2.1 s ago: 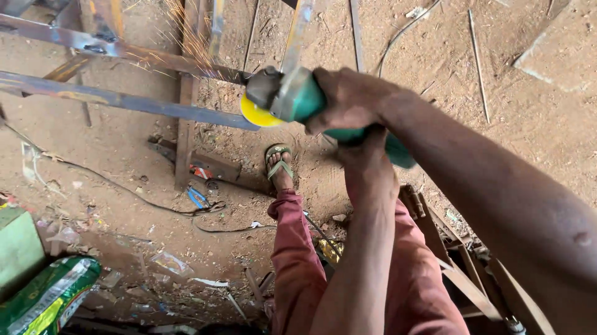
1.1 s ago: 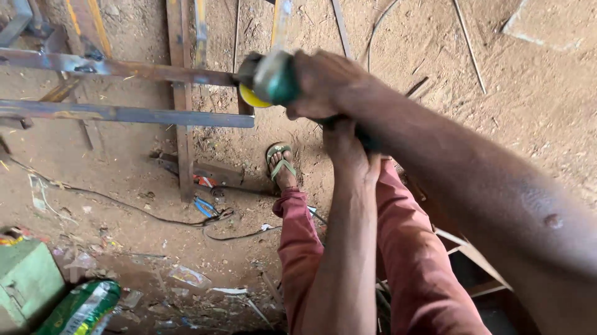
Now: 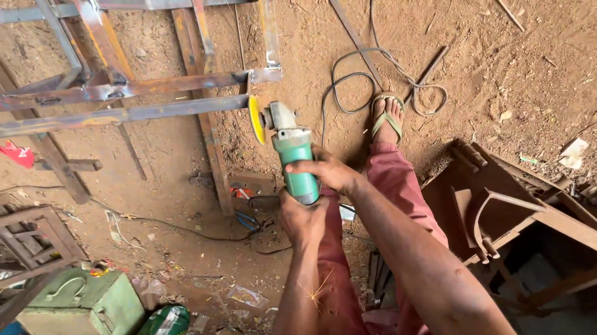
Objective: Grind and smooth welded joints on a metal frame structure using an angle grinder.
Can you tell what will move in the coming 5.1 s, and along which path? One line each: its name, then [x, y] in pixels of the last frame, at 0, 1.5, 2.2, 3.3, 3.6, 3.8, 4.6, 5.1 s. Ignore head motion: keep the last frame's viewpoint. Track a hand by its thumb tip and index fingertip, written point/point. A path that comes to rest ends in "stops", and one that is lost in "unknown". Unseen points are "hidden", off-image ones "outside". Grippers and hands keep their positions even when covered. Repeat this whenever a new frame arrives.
green angle grinder with yellow disc: [294, 152] [229, 170] [275, 179] [289, 148] [299, 138] [295, 141] [306, 119] [300, 140]
left hand: [324, 195]/[297, 186] [211, 207]/[204, 177] [279, 226]/[273, 198] [326, 187]/[314, 166] [331, 185]/[301, 179] [343, 180]/[314, 164] [366, 157]/[339, 143] [325, 190]/[310, 163]
right hand: [292, 166]/[294, 153] [216, 178]/[220, 166] [253, 186]/[275, 166] [271, 160]/[304, 137] [303, 132]/[295, 140] [278, 151]/[304, 124] [300, 128]/[324, 104] [292, 156]/[300, 132]

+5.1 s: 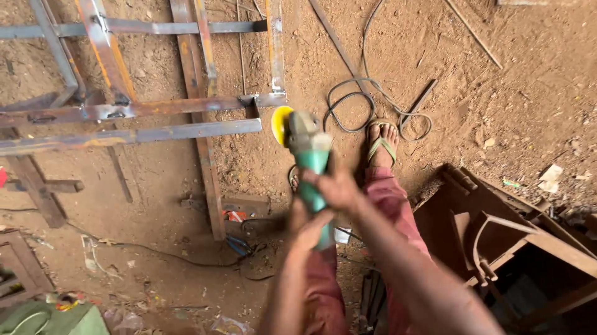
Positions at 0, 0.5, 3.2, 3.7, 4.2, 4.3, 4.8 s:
green angle grinder with yellow disc: [311, 158] [229, 200] outside outside outside outside outside
left hand: [336, 208]/[318, 182] [239, 252]/[226, 224] unknown
right hand: [304, 174]/[311, 151] [216, 215]/[230, 197] outside outside outside outside outside

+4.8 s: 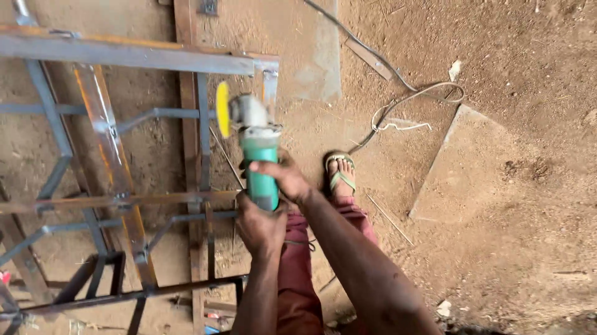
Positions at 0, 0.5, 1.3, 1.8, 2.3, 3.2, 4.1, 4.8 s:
green angle grinder with yellow disc: [260, 154] [280, 159] [287, 165] [270, 154] [261, 144] [251, 158] [256, 168] [250, 161]
left hand: [283, 199]/[252, 190] [300, 192]/[294, 168] [298, 193]/[286, 171] [279, 189]/[269, 167] [245, 194]/[223, 175] [253, 198]/[233, 171] [260, 217]/[238, 189] [259, 191]/[248, 173]
right hand: [254, 161]/[248, 154] [250, 168]/[291, 140] [269, 174]/[296, 148] [241, 162]/[275, 142] [247, 152]/[241, 144] [228, 160]/[263, 148] [237, 178]/[272, 161] [228, 168]/[267, 150]

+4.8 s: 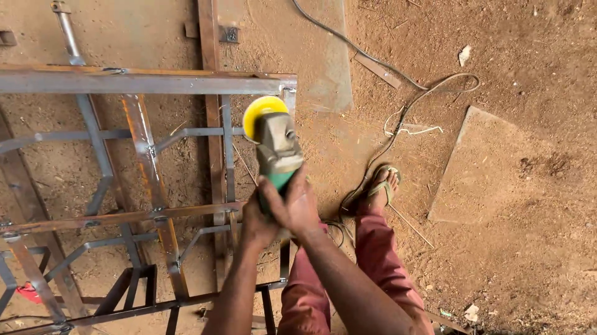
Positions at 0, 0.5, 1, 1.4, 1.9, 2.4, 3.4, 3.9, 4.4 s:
green angle grinder with yellow disc: [280, 173] [297, 172] [305, 147] [331, 135] [339, 132] [340, 126] [364, 121] [338, 127] [300, 135]
left hand: [288, 201]/[277, 185] [301, 202]/[284, 190] [319, 200]/[287, 185] [374, 186]/[342, 164] [385, 180]/[348, 173] [390, 172]/[352, 167] [408, 175]/[382, 167] [384, 181]/[358, 169] [293, 168]/[304, 157]
right hand: [263, 179]/[295, 163] [278, 174]/[311, 156] [301, 158]/[294, 150] [324, 145]/[338, 116] [344, 129]/[333, 135] [341, 133]/[342, 113] [361, 131]/[365, 115] [333, 134]/[349, 115] [290, 150]/[313, 130]

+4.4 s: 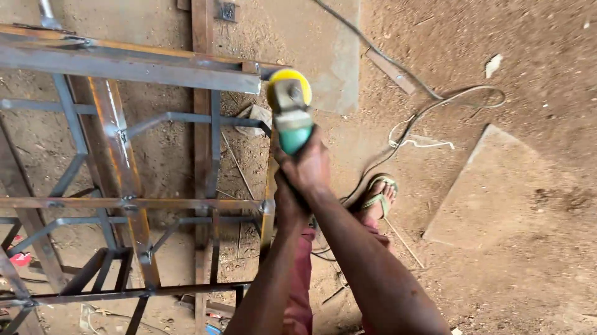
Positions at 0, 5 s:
green angle grinder with yellow disc: [294, 132] [243, 209]
left hand: [282, 169]/[297, 157] [131, 221]/[136, 200]
right hand: [279, 149]/[309, 129] [243, 230]/[253, 200]

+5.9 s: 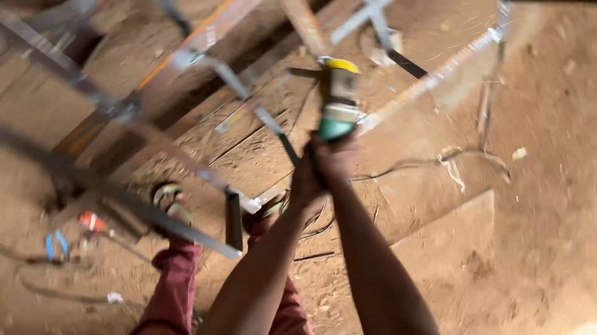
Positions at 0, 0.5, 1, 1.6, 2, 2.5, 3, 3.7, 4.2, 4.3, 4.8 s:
green angle grinder with yellow disc: [337, 123] [320, 120] [320, 126] [357, 161] [343, 238] [245, 281] [186, 298] [194, 115] [212, 139] [207, 136] [219, 129]
left hand: [310, 147]/[325, 140] [289, 143]/[311, 142] [294, 148]/[310, 145] [341, 206]/[331, 182] [312, 267]/[306, 250] [210, 332]/[205, 287] outside/[137, 324] [231, 149]/[234, 128] [251, 145]/[240, 134] [257, 144]/[245, 132] [266, 162]/[247, 148]
right hand: [313, 136]/[351, 122] [299, 127]/[332, 120] [299, 134]/[329, 130] [334, 165]/[358, 169] [324, 238]/[341, 231] [211, 295]/[253, 271] [143, 316]/[223, 276] [187, 138]/[186, 86] [204, 161]/[202, 114] [200, 160]/[201, 113] [197, 152]/[208, 110]

